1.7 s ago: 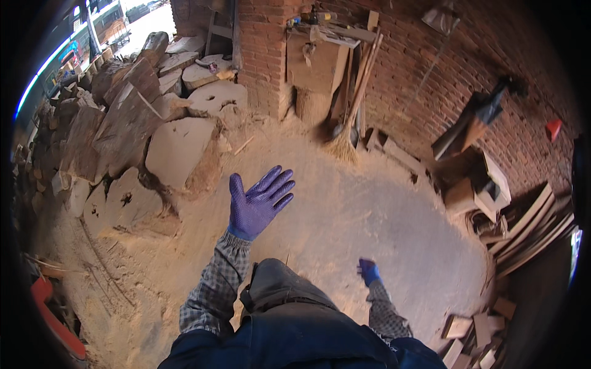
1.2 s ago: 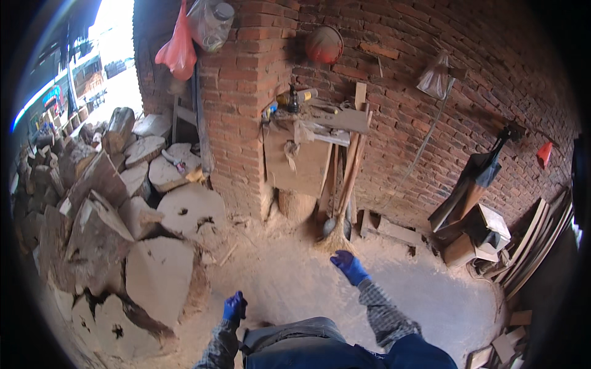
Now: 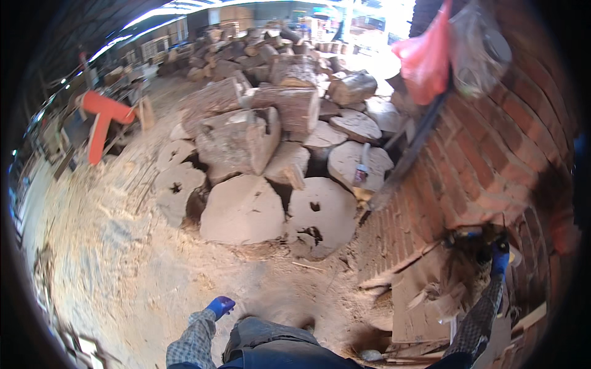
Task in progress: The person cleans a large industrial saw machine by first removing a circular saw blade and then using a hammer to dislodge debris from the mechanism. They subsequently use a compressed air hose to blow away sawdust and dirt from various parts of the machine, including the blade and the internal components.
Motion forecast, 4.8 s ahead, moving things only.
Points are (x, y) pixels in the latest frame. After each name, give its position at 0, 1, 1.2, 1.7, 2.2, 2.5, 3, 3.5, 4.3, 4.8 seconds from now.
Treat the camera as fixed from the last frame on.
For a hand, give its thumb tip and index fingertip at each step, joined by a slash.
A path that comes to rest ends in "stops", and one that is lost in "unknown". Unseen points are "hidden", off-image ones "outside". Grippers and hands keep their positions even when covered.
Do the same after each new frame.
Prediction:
small dark oil can with a thin spout: (500, 247) (188, 245) (144, 236) (76, 223) (75, 217) (55, 207) (46, 193) (39, 182) (43, 165) (49, 157)
left hand: (232, 303)/(232, 305) (126, 296)/(127, 292) (114, 313)/(120, 318) (91, 309)/(96, 312) (54, 253)/(55, 254) (54, 263)/(56, 265) (38, 223)/(39, 224) (41, 226)/(42, 227) (38, 184)/(39, 184) (44, 184)/(44, 185)
right hand: (494, 243)/(497, 237) (181, 244)/(185, 239) (140, 235)/(142, 232) (74, 225)/(76, 223) (72, 219)/(75, 216) (52, 209)/(55, 207) (45, 195)/(46, 193) (38, 183)/(39, 181) (42, 167)/(43, 166) (48, 158)/(50, 157)

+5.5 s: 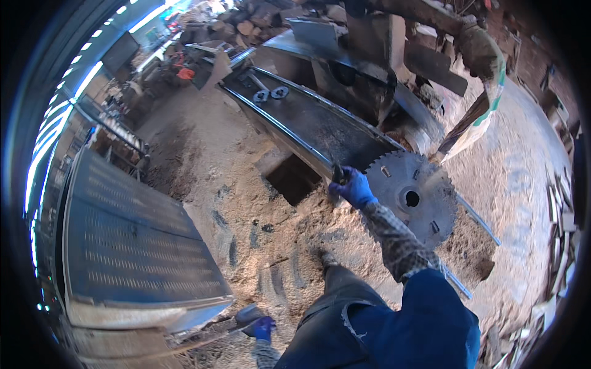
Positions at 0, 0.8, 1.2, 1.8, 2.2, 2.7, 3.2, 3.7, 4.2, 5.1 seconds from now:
small dark oil can with a thin spout: (339, 176) (272, 77) stops
left hand: (266, 319)/(269, 317) (217, 224)/(220, 227) (212, 208)/(214, 212) (224, 192)/(224, 197) (250, 159)/(250, 161) (359, 165)/(358, 165) (362, 169)/(358, 171) (367, 164)/(364, 166) (367, 154)/(364, 154) (290, 193)/(290, 194)
right hand: (332, 183)/(337, 174) (271, 81)/(277, 77) (273, 85)/(278, 82) (271, 109)/(281, 101) (381, 222)/(393, 230) (385, 260)/(380, 259) (397, 262)/(395, 261) (400, 258)/(394, 261) (414, 230)/(417, 235) (395, 204)/(403, 213)

